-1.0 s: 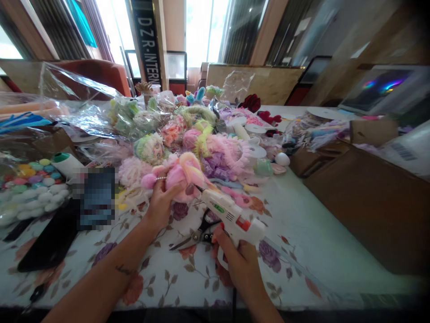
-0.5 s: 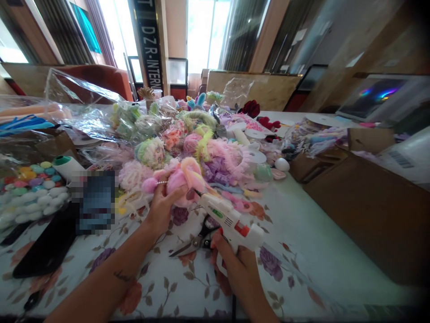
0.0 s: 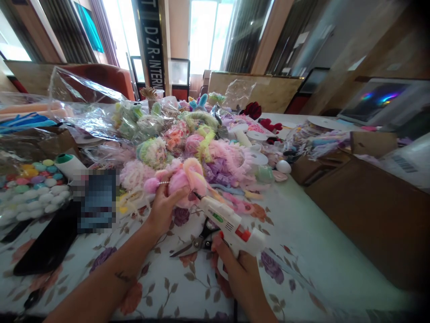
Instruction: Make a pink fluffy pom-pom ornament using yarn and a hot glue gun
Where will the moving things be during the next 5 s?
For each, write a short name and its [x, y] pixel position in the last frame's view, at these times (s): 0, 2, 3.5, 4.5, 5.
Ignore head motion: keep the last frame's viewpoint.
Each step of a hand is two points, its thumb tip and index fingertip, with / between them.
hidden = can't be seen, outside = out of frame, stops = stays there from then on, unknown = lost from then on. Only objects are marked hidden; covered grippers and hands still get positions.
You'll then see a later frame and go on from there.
pink fluffy yarn ornament: [187, 181] [186, 181] [189, 185] [199, 206] [195, 195]
white hot glue gun: [232, 227] hidden [336, 210] [341, 214] [341, 214]
left hand: [189, 186]/[180, 170] [186, 185]/[178, 171] [188, 185]/[181, 174] [200, 201]/[198, 179] [197, 193]/[190, 176]

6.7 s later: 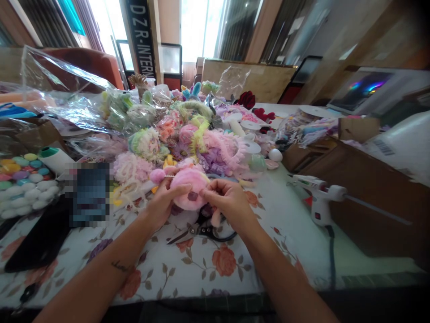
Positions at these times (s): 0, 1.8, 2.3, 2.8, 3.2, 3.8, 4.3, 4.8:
pink fluffy yarn ornament: [190, 188] [203, 181] [203, 182] [199, 191] [196, 195] [195, 198] [198, 198] [198, 195]
left hand: [192, 183]/[188, 167] [190, 180]/[187, 165] [187, 184]/[168, 158] [191, 186]/[190, 168] [198, 198]/[190, 177] [197, 191]/[190, 178] [195, 185]/[191, 177] [197, 194]/[193, 175]
right hand: [199, 190]/[208, 196] [215, 177]/[207, 177] unknown

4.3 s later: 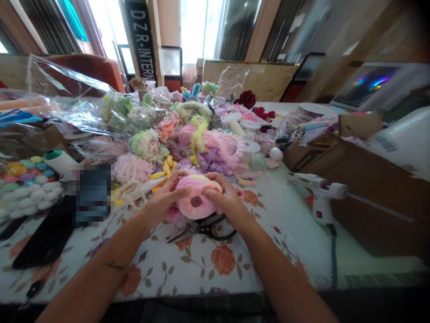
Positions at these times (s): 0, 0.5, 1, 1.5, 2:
left hand: [192, 184]/[189, 176] [194, 193]/[191, 175] [189, 185]/[190, 178] [197, 193]/[189, 180] [195, 191]/[192, 177]

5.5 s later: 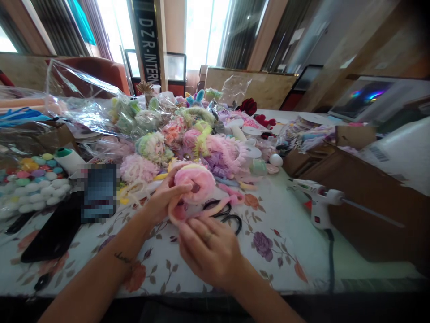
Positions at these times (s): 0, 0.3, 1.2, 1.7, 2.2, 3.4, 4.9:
pink fluffy yarn ornament: [194, 183] [201, 190] [202, 197] [194, 187] [164, 163] [185, 175] [186, 175]
black-handled scissors: [218, 220] [218, 220] [218, 220] [218, 220] [208, 231] [216, 202] [214, 204]
left hand: [194, 184]/[192, 164] [199, 192]/[200, 168] [202, 201]/[202, 175] [192, 187]/[192, 167] [158, 158]/[155, 157] [186, 178]/[182, 157] [187, 178]/[182, 162]
right hand: [183, 233]/[178, 226] [218, 198]/[218, 187] [214, 208]/[216, 196] [233, 205]/[234, 196] [226, 224]/[214, 221] [223, 209]/[231, 233] [216, 215]/[229, 235]

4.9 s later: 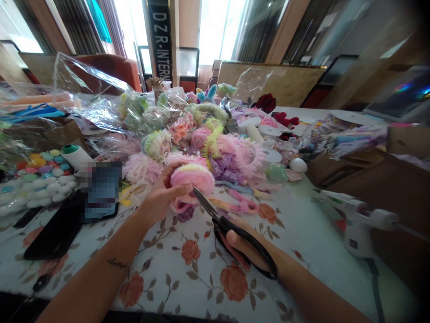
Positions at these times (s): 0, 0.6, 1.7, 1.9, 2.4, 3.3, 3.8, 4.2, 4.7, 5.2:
pink fluffy yarn ornament: [192, 181] [191, 181] [193, 183] [193, 183] [194, 185] [192, 186] [184, 170] [190, 175] [189, 181] [193, 185]
black-handled scissors: [224, 224] [223, 228] [223, 229] [223, 228] [224, 230] [228, 222] [220, 233] [212, 237] stops
left hand: [193, 186]/[188, 165] [192, 187]/[187, 164] [192, 189]/[190, 166] [191, 189]/[190, 166] [194, 192]/[192, 169] [193, 191]/[192, 164] [190, 188]/[181, 157] unknown
right hand: [226, 235]/[241, 256] [218, 244]/[232, 252] [224, 245]/[233, 251] [227, 242]/[235, 251] [224, 246]/[235, 250] [244, 232]/[239, 250] [239, 236]/[233, 231] [185, 215]/[188, 216] [246, 199]/[250, 194] unknown

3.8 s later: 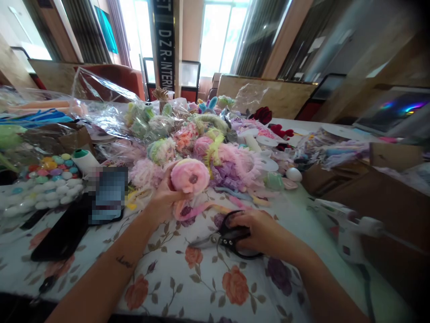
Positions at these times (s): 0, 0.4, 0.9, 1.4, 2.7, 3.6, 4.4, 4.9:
pink fluffy yarn ornament: [189, 177] [195, 181] [194, 187] [198, 191] stops
white hot glue gun: [349, 226] [349, 226] [349, 226] [349, 226] [249, 235] stops
right hand: [240, 241]/[234, 236] [190, 219]/[192, 220] [247, 206]/[249, 201] unknown

